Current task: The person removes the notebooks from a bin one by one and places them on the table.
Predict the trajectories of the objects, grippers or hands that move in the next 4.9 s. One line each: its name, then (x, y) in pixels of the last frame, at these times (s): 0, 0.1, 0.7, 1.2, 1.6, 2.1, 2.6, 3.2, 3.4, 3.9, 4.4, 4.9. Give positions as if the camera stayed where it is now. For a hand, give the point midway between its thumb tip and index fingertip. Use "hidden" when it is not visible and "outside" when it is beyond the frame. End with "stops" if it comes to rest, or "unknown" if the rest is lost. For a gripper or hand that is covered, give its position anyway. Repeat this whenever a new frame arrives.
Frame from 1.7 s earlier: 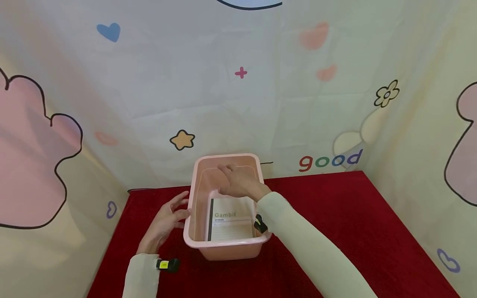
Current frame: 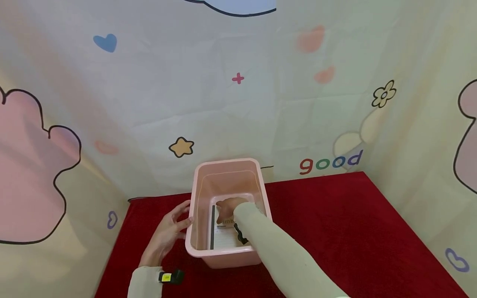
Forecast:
white Gambit notebook: (232, 228) (232, 228) (232, 226) (231, 225) (231, 225) (233, 220) (232, 216) (229, 204) (228, 198) (245, 181) (281, 179) (305, 189)
right hand: (221, 209) (221, 209) (219, 200) (217, 200) (213, 201) (214, 189) (209, 182) (206, 172) (205, 164) (221, 148) (256, 147) (279, 156)

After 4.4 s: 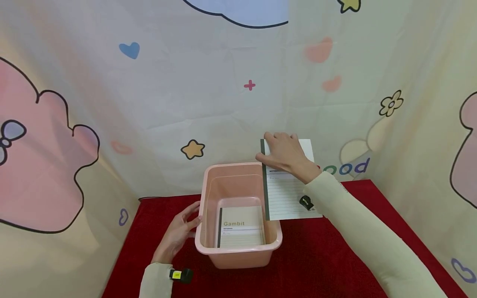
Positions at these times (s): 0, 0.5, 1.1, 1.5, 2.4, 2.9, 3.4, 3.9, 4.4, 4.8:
white Gambit notebook: (290, 180) (313, 192) (309, 207) (308, 211) (303, 215) stops
right hand: (265, 151) (287, 160) (286, 179) (284, 184) (280, 184) (281, 180) (277, 177) (268, 172) (248, 168) (231, 170)

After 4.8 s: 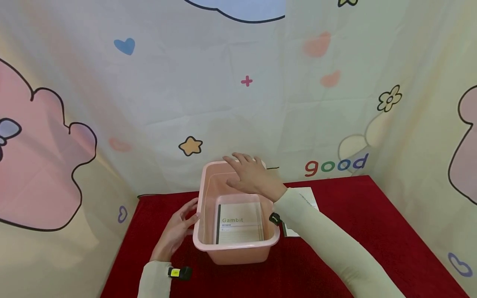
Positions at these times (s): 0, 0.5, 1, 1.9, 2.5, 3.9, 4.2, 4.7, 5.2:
white Gambit notebook: (240, 225) (240, 225) (240, 225) (240, 225) (239, 223) (240, 218) (239, 214) (236, 205) (241, 188)
right hand: (229, 167) (223, 175) (226, 193) (228, 208) (225, 202) (220, 191) (216, 189) (211, 182) (215, 162)

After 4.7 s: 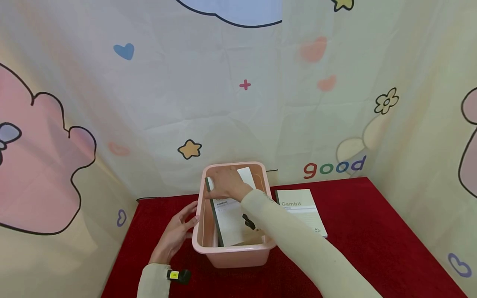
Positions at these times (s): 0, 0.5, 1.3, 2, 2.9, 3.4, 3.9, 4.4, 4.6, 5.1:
white Gambit notebook: (235, 207) (239, 190) (285, 175) (339, 198) (352, 208) (348, 208) (341, 212) stops
right hand: (211, 184) (214, 165) (259, 152) (310, 170) (322, 181) (318, 181) (314, 179) (310, 176) (305, 176) (287, 174)

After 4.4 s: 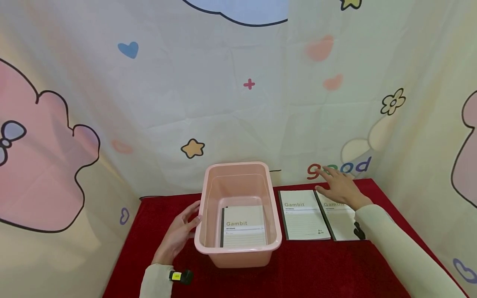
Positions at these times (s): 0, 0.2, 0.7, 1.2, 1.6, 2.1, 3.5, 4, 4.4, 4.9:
right hand: (313, 177) (308, 177) (291, 175) (264, 173) (247, 176) (226, 179) (226, 194) (225, 205) (229, 209) (229, 208)

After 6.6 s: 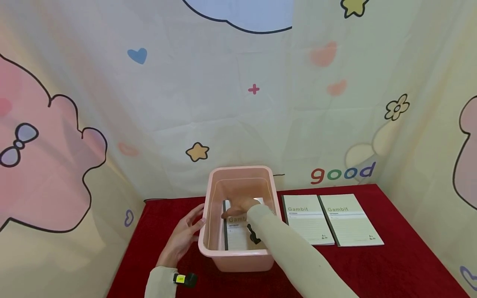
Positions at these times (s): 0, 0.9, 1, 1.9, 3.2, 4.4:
white Gambit notebook: (244, 226) (246, 213) (246, 207) (260, 178) (324, 230) (329, 276)
right hand: (227, 203) (222, 182) (224, 179) (232, 154) (293, 194) (293, 237)

